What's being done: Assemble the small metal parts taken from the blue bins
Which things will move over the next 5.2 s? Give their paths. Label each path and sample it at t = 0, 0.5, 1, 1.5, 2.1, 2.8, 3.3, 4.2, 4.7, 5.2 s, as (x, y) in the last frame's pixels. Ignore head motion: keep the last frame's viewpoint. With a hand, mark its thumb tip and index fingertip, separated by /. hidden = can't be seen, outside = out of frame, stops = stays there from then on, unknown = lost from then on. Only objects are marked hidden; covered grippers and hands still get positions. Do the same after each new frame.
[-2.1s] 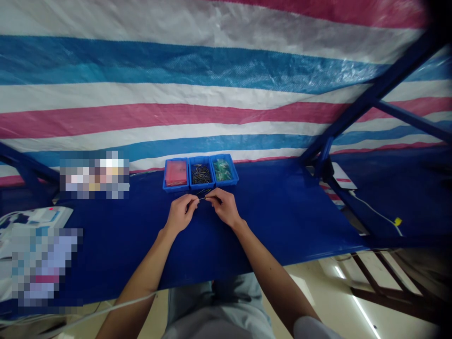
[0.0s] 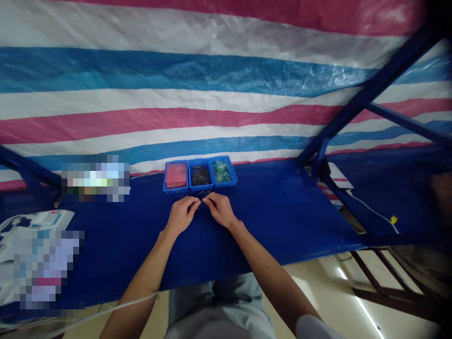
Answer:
small dark metal pin: (202, 201) (202, 199) (202, 176) hidden hidden hidden hidden hidden hidden hidden
left hand: (199, 203)/(201, 205) (197, 202)/(199, 205) (190, 198)/(192, 201) (191, 198)/(193, 197) (193, 199)/(195, 199) (197, 203)/(199, 202) (195, 202)/(195, 203) (196, 204)/(198, 206) stops
right hand: (204, 199)/(204, 204) (207, 198)/(204, 199) (204, 178)/(203, 176) (215, 195)/(210, 193) (214, 196)/(211, 198) (203, 201)/(199, 202) (204, 201)/(200, 201) (201, 205)/(195, 205) stops

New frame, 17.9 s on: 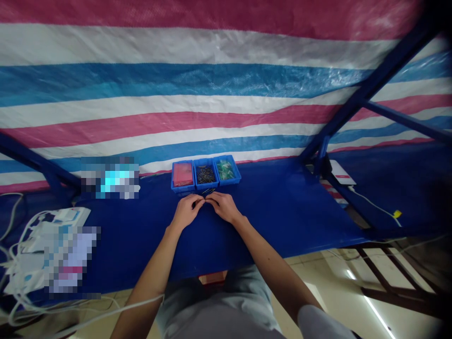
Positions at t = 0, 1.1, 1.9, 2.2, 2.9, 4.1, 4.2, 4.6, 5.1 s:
small dark metal pin: (205, 200) (208, 196) (212, 183) hidden hidden hidden hidden hidden hidden
left hand: (204, 201)/(205, 203) (204, 200)/(205, 202) (199, 196)/(200, 196) (203, 196)/(202, 192) (205, 199)/(205, 200) (203, 200)/(199, 211) (203, 199)/(200, 210) (204, 200)/(206, 202) (202, 198)/(201, 207)
right hand: (208, 200)/(203, 200) (210, 194)/(214, 205) (214, 184)/(211, 180) (216, 192)/(214, 191) (211, 196)/(206, 194) (206, 203)/(203, 205) (206, 203)/(203, 205) (208, 200)/(208, 205) (205, 200)/(210, 207)

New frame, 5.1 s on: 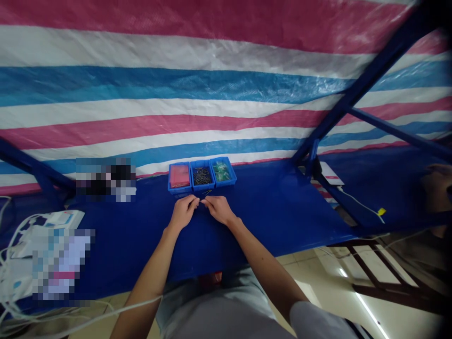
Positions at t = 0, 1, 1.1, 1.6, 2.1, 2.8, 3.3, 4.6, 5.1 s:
left hand: (199, 199)/(198, 207) (202, 200)/(202, 200) (201, 200)/(202, 200) (199, 197)/(198, 204) (197, 197)/(198, 202) (200, 199)/(200, 199) (200, 198)/(200, 202) (200, 199)/(200, 202) (198, 196)/(196, 207)
right hand: (202, 201)/(207, 208) (204, 200)/(201, 201) stops

